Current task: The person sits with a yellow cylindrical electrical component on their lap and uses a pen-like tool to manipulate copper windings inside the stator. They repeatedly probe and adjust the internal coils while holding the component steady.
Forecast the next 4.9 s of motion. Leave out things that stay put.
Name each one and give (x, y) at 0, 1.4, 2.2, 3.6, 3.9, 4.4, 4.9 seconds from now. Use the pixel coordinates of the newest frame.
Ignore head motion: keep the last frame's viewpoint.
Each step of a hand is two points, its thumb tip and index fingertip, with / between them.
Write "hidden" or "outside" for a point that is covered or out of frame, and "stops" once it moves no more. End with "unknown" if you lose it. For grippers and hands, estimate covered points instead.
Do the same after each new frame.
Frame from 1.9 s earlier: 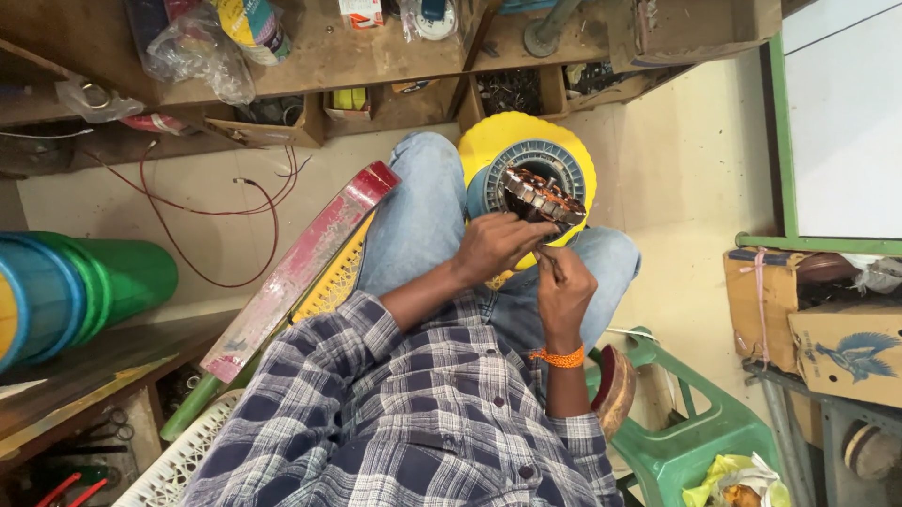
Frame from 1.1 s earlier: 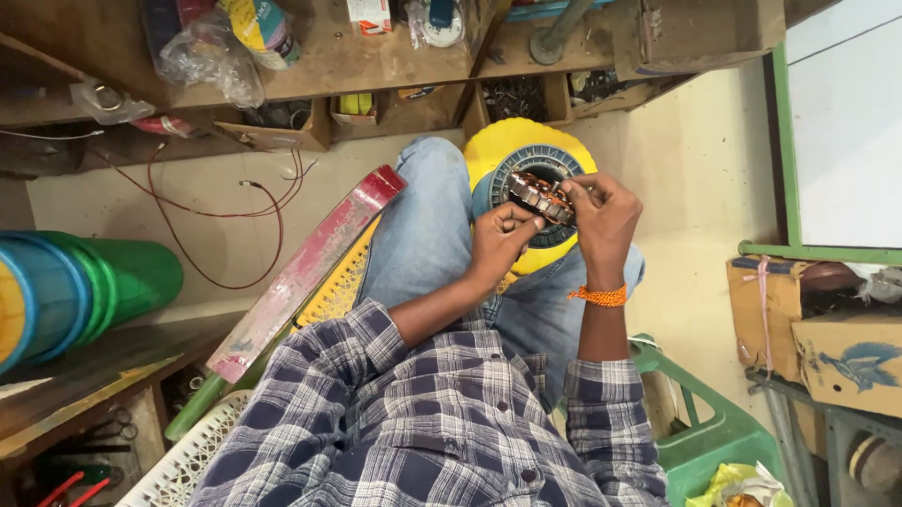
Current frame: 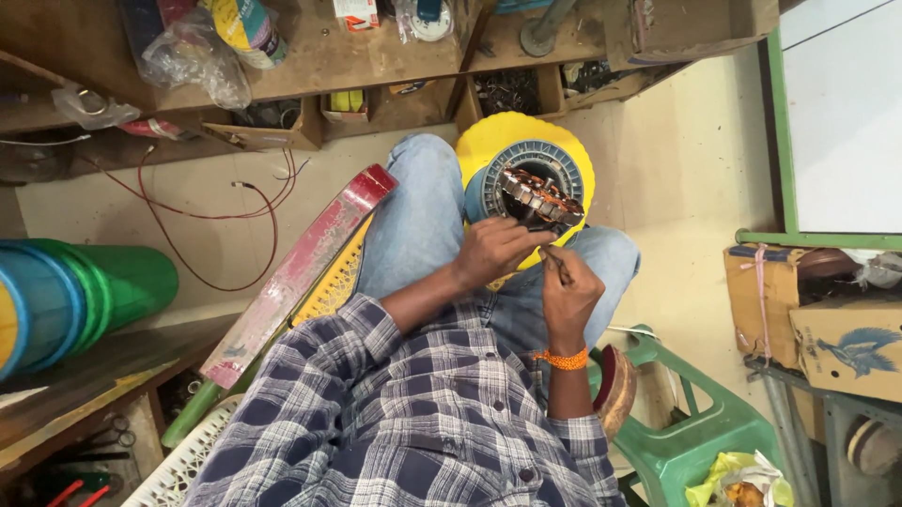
left hand: (535, 246)/(547, 234) (543, 218)/(538, 220) (537, 217)/(532, 221) (539, 229)/(536, 224) (540, 214)/(533, 220) (542, 217)/(538, 221) (536, 247)/(550, 234)
right hand: (546, 254)/(549, 247) (564, 229)/(570, 226) (575, 194)/(583, 190) (567, 250)/(577, 246) (567, 178)/(573, 178) (574, 227)/(580, 225) (550, 251)/(554, 248)

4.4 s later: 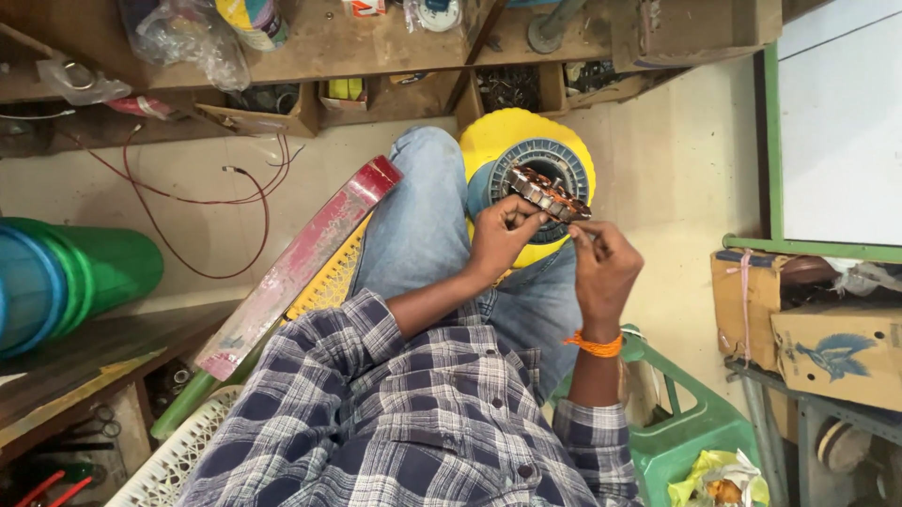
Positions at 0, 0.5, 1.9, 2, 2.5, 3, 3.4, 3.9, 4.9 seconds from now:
left hand: (542, 216)/(538, 220) (535, 245)/(551, 233) (538, 223)/(532, 216) (538, 238)/(544, 226) (541, 246)/(541, 237) (541, 213)/(533, 217) (541, 215)/(536, 220) (536, 242)/(555, 227) (541, 214)/(535, 220)
right hand: (575, 227)/(581, 226) (549, 251)/(554, 247) (547, 243)/(551, 238) (545, 248)/(550, 244) (545, 260)/(551, 253) (569, 179)/(569, 176) (576, 227)/(582, 226) (542, 258)/(545, 252) (579, 201)/(583, 200)

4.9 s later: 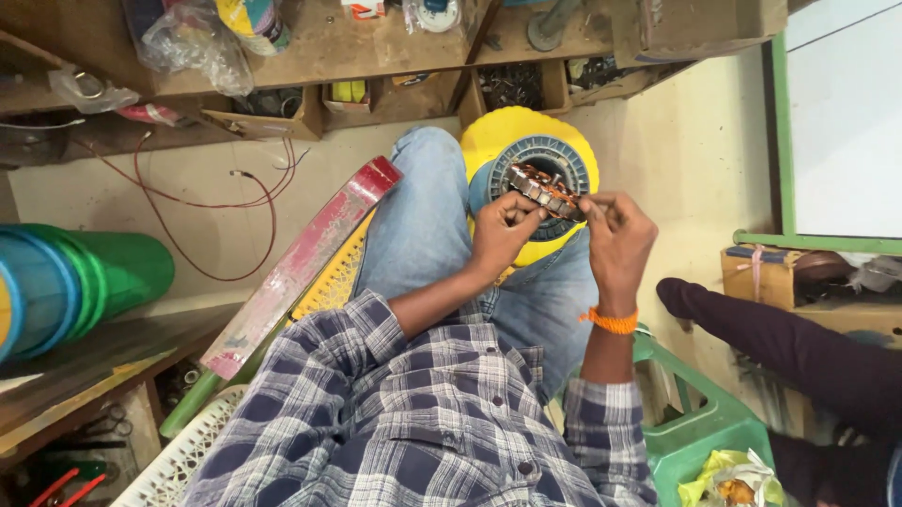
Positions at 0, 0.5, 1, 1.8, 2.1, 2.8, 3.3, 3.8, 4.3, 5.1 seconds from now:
left hand: (544, 212)/(538, 218) (534, 224)/(535, 210) (529, 222)/(524, 218) (536, 214)/(531, 219) (535, 212)/(529, 216) (533, 226)/(529, 220) (541, 210)/(535, 216) (538, 219)/(533, 215) (533, 224)/(533, 216) (540, 211)/(536, 216)
right hand: (581, 198)/(586, 197) (550, 237)/(556, 232) (569, 253)/(575, 250) (579, 233)/(581, 227) (560, 232)/(564, 226) (567, 239)/(574, 235) (577, 186)/(580, 184) (554, 232)/(559, 229) (561, 251)/(568, 246) (584, 219)/(589, 215)

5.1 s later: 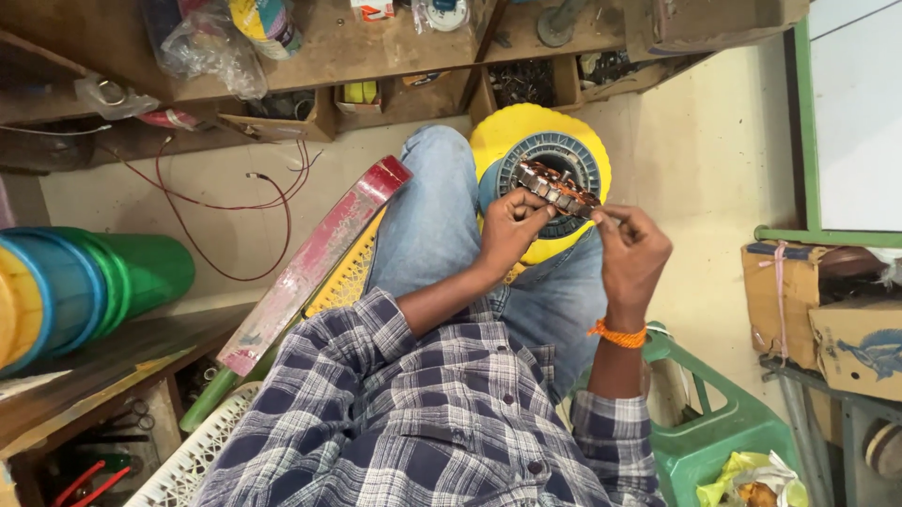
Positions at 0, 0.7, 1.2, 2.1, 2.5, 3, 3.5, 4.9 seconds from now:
blue and clear ballpoint pen: hidden hidden hidden hidden outside outside hidden (623, 249)
left hand: (551, 209)/(547, 214) (552, 235)/(551, 228) (547, 207)/(543, 212) (539, 217)/(537, 215) (469, 13)/(458, 21) outside (503, 274)/(511, 258) (521, 238)/(530, 192)
right hand: (596, 215)/(601, 211) (562, 255)/(566, 249) (578, 171)/(582, 168) (554, 237)/(557, 231) (542, 269)/(551, 265) (565, 223)/(569, 224) (485, 232)/(486, 205) (571, 231)/(585, 218)

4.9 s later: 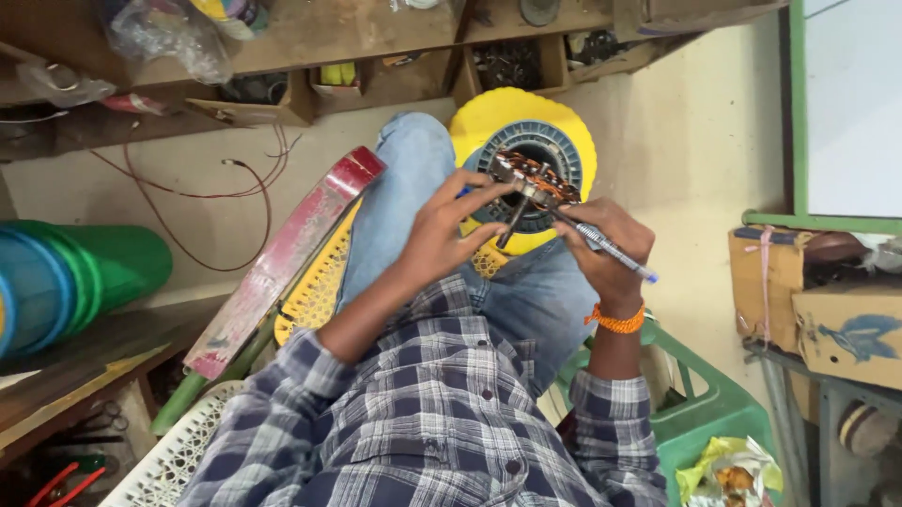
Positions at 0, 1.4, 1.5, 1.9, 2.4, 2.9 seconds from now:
blue and clear ballpoint pen: (603, 244) (569, 259) (563, 248) (564, 245) (494, 226) (464, 232)
left hand: (501, 231)/(510, 183) (495, 202)/(523, 169) (494, 205)/(528, 177) (496, 217)/(531, 206) (468, 211)/(491, 190) (454, 181)/(466, 179)
right hand: (552, 223)/(567, 210) (546, 255)/(541, 239) (532, 245)/(526, 234) (528, 246)/(522, 239) (463, 238)/(467, 227) (477, 222)/(466, 231)

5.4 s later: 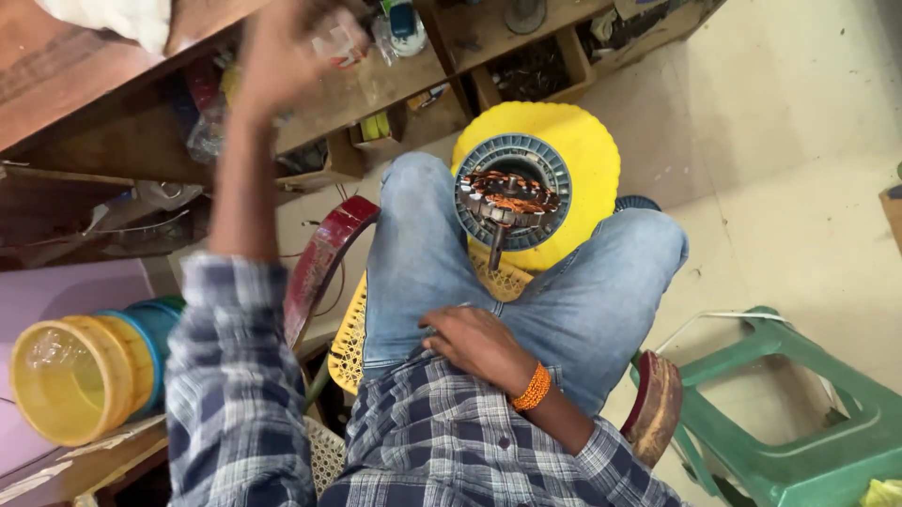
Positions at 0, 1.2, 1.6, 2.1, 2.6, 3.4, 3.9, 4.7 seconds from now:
copper-wound fan stator with shaft: (507, 194) (522, 191) stops
right hand: (424, 347)/(423, 326) (537, 245)/(546, 220) (526, 238)/(540, 218) (533, 240)/(540, 230) (533, 239)/(536, 238) (526, 246)/(527, 242) (524, 247)/(522, 238) (518, 251)/(518, 240)

